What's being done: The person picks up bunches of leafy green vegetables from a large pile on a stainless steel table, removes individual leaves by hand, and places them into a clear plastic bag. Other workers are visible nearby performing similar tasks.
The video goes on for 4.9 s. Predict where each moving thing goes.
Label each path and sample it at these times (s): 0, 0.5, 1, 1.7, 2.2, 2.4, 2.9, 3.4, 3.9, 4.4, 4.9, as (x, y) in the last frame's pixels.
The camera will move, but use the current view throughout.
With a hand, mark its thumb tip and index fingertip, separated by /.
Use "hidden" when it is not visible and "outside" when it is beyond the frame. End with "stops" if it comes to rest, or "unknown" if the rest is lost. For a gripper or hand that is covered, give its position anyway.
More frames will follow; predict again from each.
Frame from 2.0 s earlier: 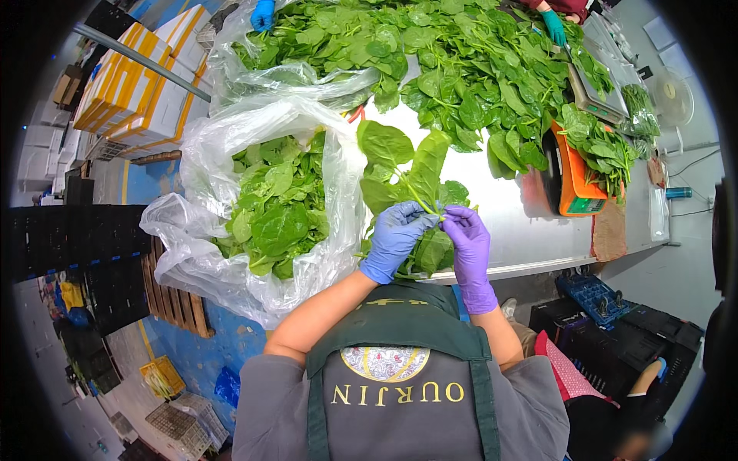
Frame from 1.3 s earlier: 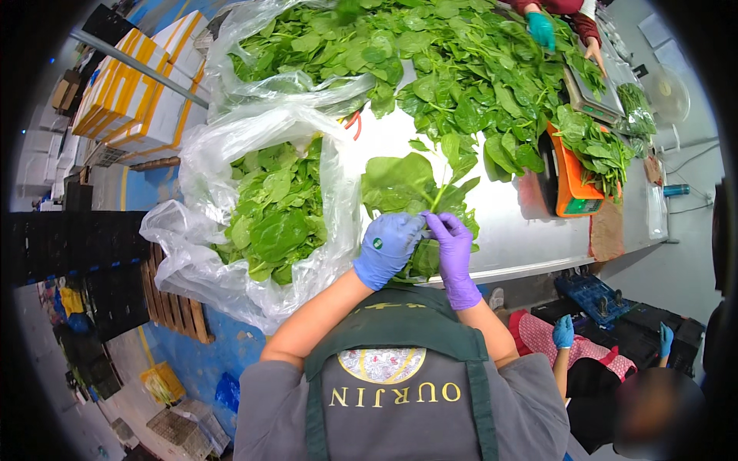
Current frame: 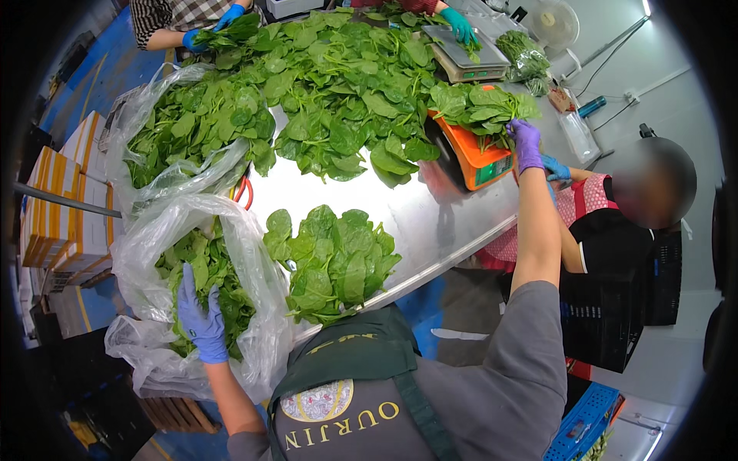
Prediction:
spinach sprig with round leaves: (280, 230) (280, 230) (279, 232) (291, 230) (306, 245) (296, 239) (313, 237) (310, 237) (305, 255) (301, 248) (302, 182)
left hand: (211, 288)/(187, 266) (224, 295)/(198, 274) (238, 296)/(215, 273) (262, 262)/(254, 244) (300, 255)/(299, 247) (300, 253)/(297, 252) (304, 252)/(296, 241) (306, 250)/(296, 238) (307, 261)/(298, 248) (297, 258)/(293, 252) (288, 286)/(281, 278)
right hand: (512, 116)/(513, 116) (460, 152)/(460, 143) (296, 231)/(297, 226) (313, 235)/(309, 235) (310, 259)/(306, 260) (312, 258)/(307, 261) (315, 253)/(311, 253) (316, 251)/(312, 241) (317, 256)/(300, 250) (311, 252)/(301, 251) (313, 212)/(308, 216)

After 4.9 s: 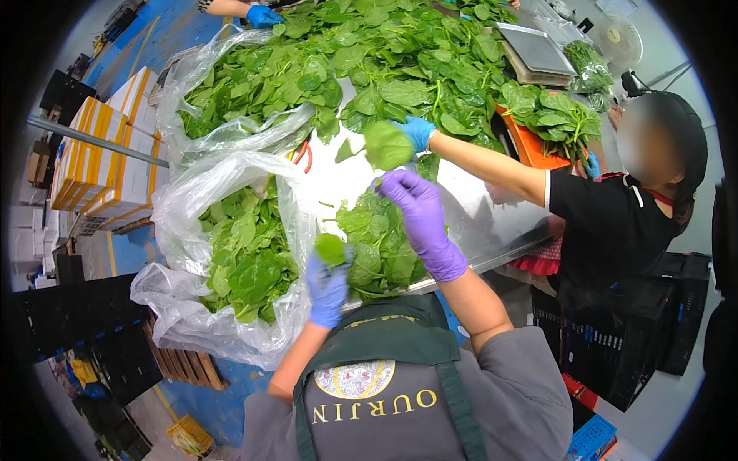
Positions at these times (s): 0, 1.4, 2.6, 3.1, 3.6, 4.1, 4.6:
spinach sprig with round leaves: (387, 150) (610, 95) (599, 161) hidden hidden hidden hidden
left hand: (340, 255)/(334, 246) (246, 264)/(234, 247) (280, 258)/(266, 240) (307, 260)/(295, 243) (297, 316)/(292, 324) (292, 274)/(286, 259) (320, 270)/(319, 251)
right hand: (384, 184)/(377, 187) (619, 89)/(622, 91) (402, 218)/(402, 214) (351, 213)/(350, 205) (278, 268)/(266, 259) (432, 215)/(433, 210) (476, 191)/(478, 191)

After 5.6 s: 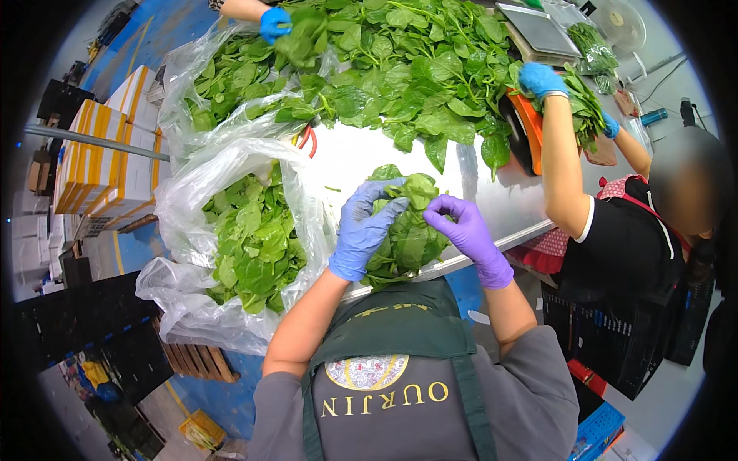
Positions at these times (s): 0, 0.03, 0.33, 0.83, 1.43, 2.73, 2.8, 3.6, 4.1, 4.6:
small spinach sprig: (417, 192) (416, 193) (401, 201) hidden hidden hidden hidden hidden hidden hidden
thin two-leaf spinach sprig: hidden hidden hidden hidden hidden hidden hidden (417, 174) (496, 141) (569, 112)
light green spinach sprig: hidden hidden hidden hidden hidden hidden hidden hidden (356, 243) (418, 195)
left hand: (404, 204)/(399, 185) (403, 204)/(398, 187) (403, 215)/(401, 199) (367, 238)/(363, 241) (361, 244)/(356, 231) (325, 259)/(320, 243) (330, 262)/(326, 247) (342, 272)/(343, 264) (350, 247)/(348, 238) (406, 229)/(406, 227)
right hand: (428, 214)/(430, 215) (426, 215)/(429, 215) (411, 206)/(410, 190) (407, 201)/(396, 194) (354, 235)/(354, 221) (392, 225)/(397, 220) (389, 236)/(396, 231) (442, 199)/(433, 205) (496, 166)/(491, 167) (540, 140)/(540, 133)

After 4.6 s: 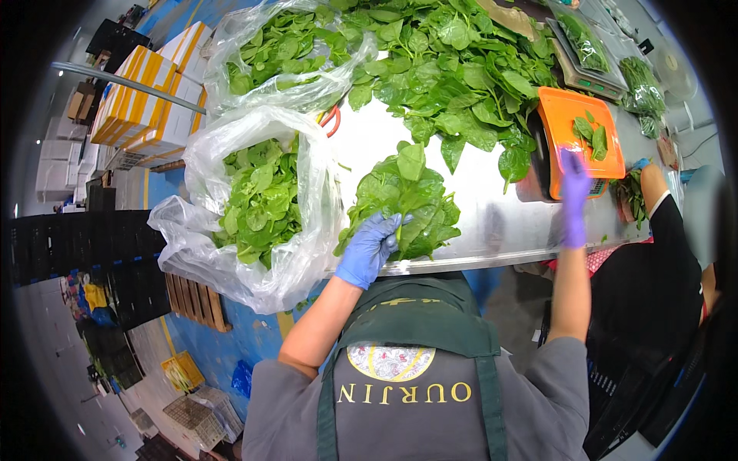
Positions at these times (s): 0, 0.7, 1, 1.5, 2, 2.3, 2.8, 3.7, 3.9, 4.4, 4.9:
light green spinach sprig: (407, 184) (606, 132) (594, 139) hidden hidden hidden hidden hidden hidden hidden hidden
spinach sprig with long leaves: hidden hidden hidden (370, 196) (377, 182) (392, 182) (423, 179) (573, 138) (573, 138) hidden hidden
dark green spinach sprig: hidden hidden hidden hidden hidden hidden hidden hidden hidden (377, 203) (531, 124)
left hand: (394, 216)/(395, 214) (361, 207)/(357, 198) (369, 223)/(364, 210) (354, 211)/(345, 197) (346, 210)/(340, 196) (397, 214)/(395, 204) (403, 212)/(403, 209) (358, 220)/(347, 206) (357, 223)/(347, 206) (341, 217)/(320, 192) (337, 221)/(334, 205)
right hand: (560, 161)/(561, 155) (589, 164)/(580, 165) (529, 169)/(523, 172) (395, 206)/(398, 203) (410, 203)/(405, 212) (418, 211)/(411, 220) (437, 207)/(427, 216) (472, 186)/(473, 178) (422, 205)/(419, 196) (414, 191)/(413, 192) (552, 158)/(549, 152)

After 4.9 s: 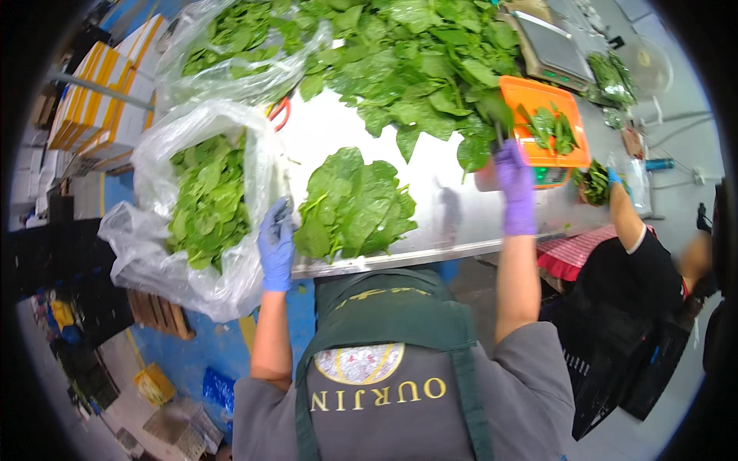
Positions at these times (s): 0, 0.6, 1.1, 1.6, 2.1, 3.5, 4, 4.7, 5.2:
dark green spinach sprig: (496, 115) (542, 127) hidden hidden hidden hidden hidden hidden hidden
leafy spinach sprig: hidden (324, 191) (341, 191) (423, 131) (594, 86) (543, 127) hidden hidden hidden
large spinach leaf: hidden hidden hidden hidden hidden (379, 189) (439, 199) (449, 180) (545, 111)
thick-stemmed spinach sprig: hidden hidden hidden hidden hidden (314, 229) (336, 217) (342, 208) (353, 201)
left hand: (289, 218)/(285, 201) (317, 213)/(303, 191) (332, 212)/(319, 182) (322, 220)/(303, 193) (321, 227)/(305, 201) (330, 249)/(314, 233) (336, 251)/(329, 228) (332, 240)/(331, 227) (336, 232)/(338, 219)
right hand: (516, 150)/(513, 143) (471, 163)/(464, 154) (359, 199)/(358, 183) (457, 158)/(452, 160) (585, 116)/(587, 115) (382, 224)/(382, 219) (477, 172)/(476, 156) (492, 176)/(486, 169) (558, 149)/(557, 142)

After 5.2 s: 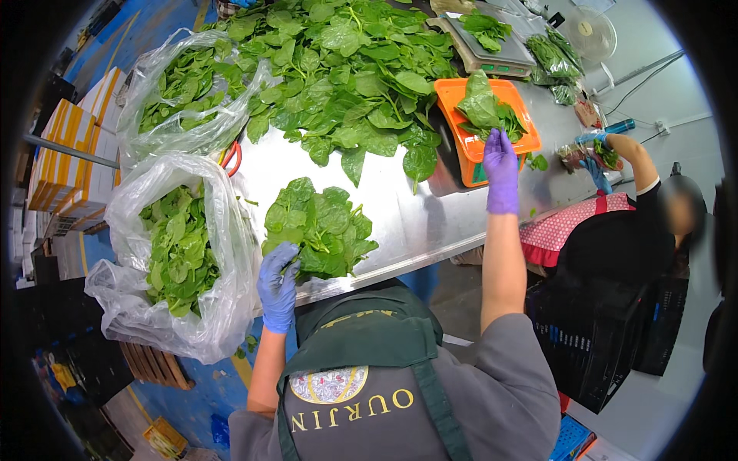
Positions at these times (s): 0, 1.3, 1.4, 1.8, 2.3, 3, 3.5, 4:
large spinach leaf: (481, 104) (461, 122) (461, 122) hidden hidden hidden hidden hidden
thick-stemmed spinach sprig: (295, 233) (292, 191) (314, 152) (472, 95) (490, 116) (471, 121) stops
left hand: (296, 264)/(294, 251) (332, 271)/(332, 252) (332, 272)/(331, 252) (316, 276)/(313, 257) (317, 277)/(314, 259) (287, 269)/(277, 258) (288, 252)/(275, 244) (295, 260)/(282, 252)
right hand: (503, 138)/(501, 131) (353, 153)/(353, 148) (377, 140)/(376, 135) (522, 102)/(522, 101) (495, 137)/(498, 138) (327, 253)/(333, 247) (310, 247)/(314, 242) (276, 202)/(281, 196)

